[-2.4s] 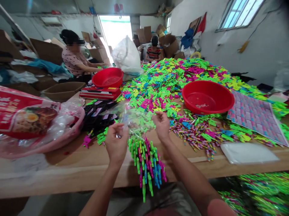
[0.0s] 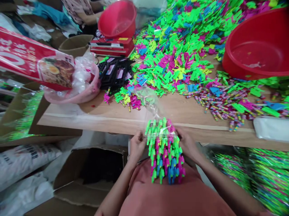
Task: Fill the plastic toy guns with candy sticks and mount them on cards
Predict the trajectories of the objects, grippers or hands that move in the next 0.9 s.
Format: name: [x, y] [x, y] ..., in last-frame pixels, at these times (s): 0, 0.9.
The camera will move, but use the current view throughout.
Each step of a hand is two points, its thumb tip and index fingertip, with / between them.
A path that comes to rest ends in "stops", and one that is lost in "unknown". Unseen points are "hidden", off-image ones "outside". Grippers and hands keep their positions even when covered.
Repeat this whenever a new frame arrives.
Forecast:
rack full of colorful candy toys: [164, 151] [164, 145]
left hand: [148, 136]/[147, 137] [149, 142]/[151, 140]
right hand: [172, 136]/[168, 130] [177, 130]/[174, 130]

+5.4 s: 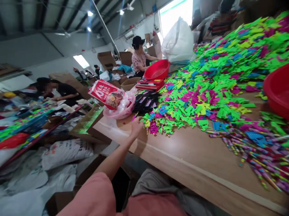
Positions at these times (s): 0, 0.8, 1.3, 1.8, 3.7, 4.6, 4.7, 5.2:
black honeycomb holder card: hidden hidden [131, 103] [139, 102] [146, 153] [144, 153] [145, 149] [146, 149]
pink toy on candy stick: [135, 119] [131, 119] [132, 132] [148, 141] [151, 145] [134, 148] [133, 146] [132, 144]
left hand: [144, 124]/[146, 121] [133, 123]/[133, 120] [136, 129]/[140, 129] [136, 102]/[138, 99] [142, 154]/[139, 141] [141, 154]/[140, 142] [140, 152]/[140, 142] [137, 149]/[139, 142]

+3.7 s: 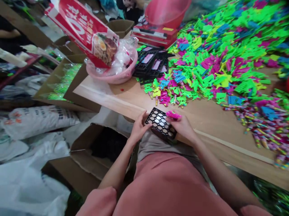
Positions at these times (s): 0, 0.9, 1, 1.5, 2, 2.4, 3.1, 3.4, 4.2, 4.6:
black honeycomb holder card: [161, 124] [159, 123] [159, 120] [159, 120] [163, 118] [162, 115] stops
pink toy on candy stick: [173, 116] [145, 118] [142, 117] [141, 114] [142, 115] [140, 113] [141, 109] stops
yellow toy on candy stick: [157, 92] [157, 92] [157, 92] [157, 99] [155, 112] [146, 118] [145, 114] stops
blue toy on candy stick: hidden hidden hidden hidden hidden [181, 75] [181, 75] [183, 83] [159, 109] [155, 116]
left hand: [152, 124]/[147, 110] [150, 124]/[147, 112] [149, 122]/[147, 112] [145, 119]/[146, 112] [146, 119]/[147, 112] [145, 118]/[147, 111] [147, 113]/[147, 109] stops
right hand: [166, 118]/[166, 117] [153, 114]/[150, 113] [156, 105]/[153, 105] [159, 108]/[160, 104] [149, 118]/[148, 118] [149, 120]/[145, 120] [177, 104]/[173, 101] [182, 92]/[183, 94] [155, 118]/[153, 118] [171, 103]/[166, 102]

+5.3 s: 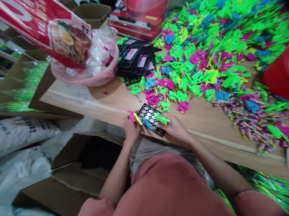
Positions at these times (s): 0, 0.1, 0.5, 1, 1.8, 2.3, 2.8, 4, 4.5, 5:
blue toy on candy stick: [147, 124] [147, 124] [145, 125] [145, 124] [146, 125] [144, 125] [144, 123] [146, 128] stops
green toy on candy stick: [162, 119] [163, 121] [149, 128] [150, 127] [151, 128] [150, 127] [149, 125] [151, 133] [153, 134] [153, 135]
pink toy on candy stick: [184, 106] [184, 106] [184, 106] [184, 106] [159, 133] [158, 130] [159, 128] [159, 136] [161, 137] [160, 139]
green toy on candy stick: hidden hidden hidden hidden [166, 106] [169, 106] hidden [166, 143] [168, 143] [167, 145]
green toy on candy stick: hidden hidden hidden hidden hidden hidden hidden [163, 108] [158, 108] [141, 112]
right hand: [157, 125]/[159, 124] [154, 127]/[155, 127] [150, 129]/[147, 130] [187, 104]/[184, 105] [158, 132]/[155, 134] [168, 100]/[165, 101] unknown

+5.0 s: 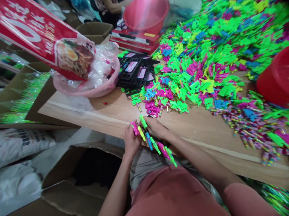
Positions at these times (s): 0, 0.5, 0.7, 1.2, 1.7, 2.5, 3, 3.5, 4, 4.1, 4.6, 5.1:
blue toy on candy stick: [149, 141] [146, 139] [146, 139] [145, 139] [144, 138] [143, 137] [145, 138] stops
green toy on candy stick: [155, 145] [152, 144] [151, 143] [151, 143] [150, 142] [149, 141] [151, 142] stops
pink toy on candy stick: [163, 151] [160, 148] [159, 148] [159, 147] [158, 147] [157, 146] [159, 147] stops
green toy on candy stick: [171, 157] [167, 154] [166, 154] [166, 153] [165, 153] [164, 152] [166, 153] stops
green toy on candy stick: [143, 121] [137, 123] [137, 123] [137, 122] [136, 122] [136, 121] [137, 122] stops
green toy on candy stick: hidden hidden hidden [179, 119] [179, 119] [187, 120] [183, 124] [150, 121] [144, 126] stops
green toy on candy stick: hidden hidden hidden hidden hidden hidden hidden hidden hidden [170, 115] [169, 116] [156, 123]
right hand: [144, 125]/[142, 126] [176, 92]/[172, 92] [188, 96]/[183, 87] [185, 102]/[179, 99] [187, 108]/[182, 100] [188, 110]/[186, 109] [188, 123]/[184, 123] [149, 128]/[148, 129] [148, 130]/[146, 131] [151, 126]/[148, 126] [176, 115]/[177, 118] [155, 130]/[155, 132]

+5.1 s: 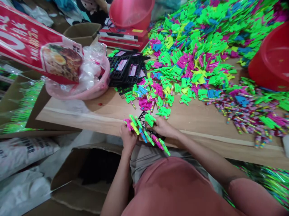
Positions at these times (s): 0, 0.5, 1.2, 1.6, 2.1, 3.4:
green toy on candy stick: [150, 119] [148, 128] [148, 128] [148, 128] [147, 128] [144, 127]
pink toy on candy stick: hidden [148, 106] [153, 110] [159, 122] [153, 133] [150, 131]
green toy on candy stick: hidden hidden hidden [169, 114] [169, 114] [161, 108]
right hand: [149, 126]/[149, 127] [148, 123]/[144, 123] [160, 116]/[159, 112] [153, 130]/[155, 130] [153, 129]/[152, 130] [166, 116]/[166, 114]

